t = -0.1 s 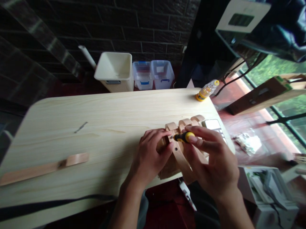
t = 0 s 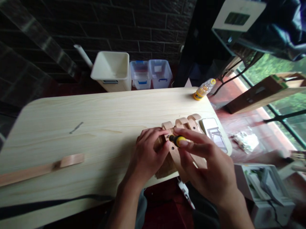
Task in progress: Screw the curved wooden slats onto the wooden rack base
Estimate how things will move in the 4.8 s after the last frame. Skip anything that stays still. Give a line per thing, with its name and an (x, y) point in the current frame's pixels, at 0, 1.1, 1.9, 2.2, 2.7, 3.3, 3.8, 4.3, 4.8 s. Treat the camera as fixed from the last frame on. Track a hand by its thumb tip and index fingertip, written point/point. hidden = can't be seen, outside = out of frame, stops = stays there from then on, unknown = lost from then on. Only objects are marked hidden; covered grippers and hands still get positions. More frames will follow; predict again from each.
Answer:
yellow and black screwdriver: (177, 141) (183, 137) (180, 138) (183, 136) (180, 139) (180, 136) (182, 137) stops
right hand: (181, 152)/(178, 150) (189, 147)/(186, 142) (185, 149)/(183, 143) (189, 147)/(189, 141) (187, 150)/(184, 144) (187, 149)/(184, 141) (187, 148)/(188, 141) stops

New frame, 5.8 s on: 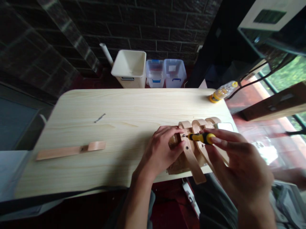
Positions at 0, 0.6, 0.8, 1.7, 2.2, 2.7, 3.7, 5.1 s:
yellow and black screwdriver: (201, 137) (198, 135) (198, 135) (199, 131) (200, 129) (200, 129) (204, 131) (200, 136)
wooden rack base with curved slats: (194, 148) (201, 148) (201, 148) (195, 148) (193, 148) (194, 148) (194, 148) (207, 149)
left hand: (183, 141)/(185, 133) (185, 136)/(186, 128) (199, 142)/(197, 129) unknown
right hand: (206, 152)/(211, 143) (211, 152)/(203, 137) (213, 156)/(204, 136) unknown

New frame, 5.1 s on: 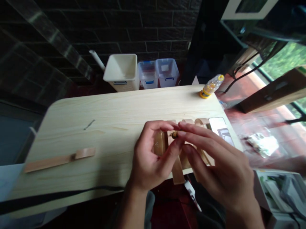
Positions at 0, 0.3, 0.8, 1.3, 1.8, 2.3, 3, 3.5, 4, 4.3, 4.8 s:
yellow and black screwdriver: (176, 135) (175, 136) (174, 135) (175, 138) (177, 139) stops
left hand: (178, 139)/(174, 129) (165, 139)/(163, 132) (169, 143)/(166, 135) (171, 145)/(169, 136) (170, 144)/(171, 136) stops
right hand: (188, 151)/(177, 138) (186, 148)/(174, 137) (182, 148)/(176, 137) (185, 150)/(176, 139) (186, 153)/(178, 142) (185, 154)/(178, 146) (186, 153)/(182, 149) (186, 154)/(179, 145) (185, 152)/(184, 142) (185, 154)/(180, 146) (186, 153)/(185, 144)

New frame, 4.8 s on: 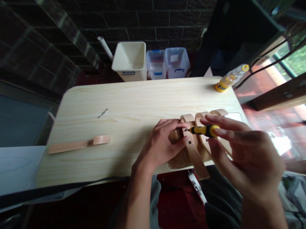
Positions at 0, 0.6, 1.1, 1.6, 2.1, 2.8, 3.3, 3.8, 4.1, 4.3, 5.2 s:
right hand: (209, 146)/(216, 136) (207, 147)/(212, 137) (206, 147)/(212, 136) (205, 145)/(212, 135) (208, 144)/(213, 135) (209, 145)/(214, 133) (207, 144)/(211, 136) (207, 145)/(211, 139) (208, 148)/(213, 143) (208, 144)/(213, 139) (209, 143)/(217, 134)

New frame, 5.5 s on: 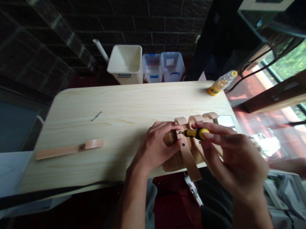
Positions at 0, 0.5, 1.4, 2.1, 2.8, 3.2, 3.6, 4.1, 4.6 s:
right hand: (201, 147)/(204, 141) (201, 149)/(203, 143) (199, 151)/(202, 145) (198, 151)/(199, 147) (198, 150)/(202, 145) (202, 147)/(205, 139) (197, 149)/(203, 141) stops

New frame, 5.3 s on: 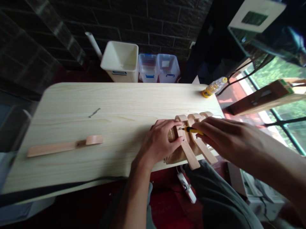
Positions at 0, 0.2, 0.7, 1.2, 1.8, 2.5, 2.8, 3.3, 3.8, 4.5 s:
right hand: (204, 138)/(191, 128) (197, 136)/(189, 131) (195, 132)/(189, 133) (192, 132)/(193, 133) (192, 132)/(192, 131) (191, 131)/(193, 130) (192, 132)/(189, 129) (193, 131)/(191, 131) (196, 129)/(188, 129) (195, 127)/(191, 128)

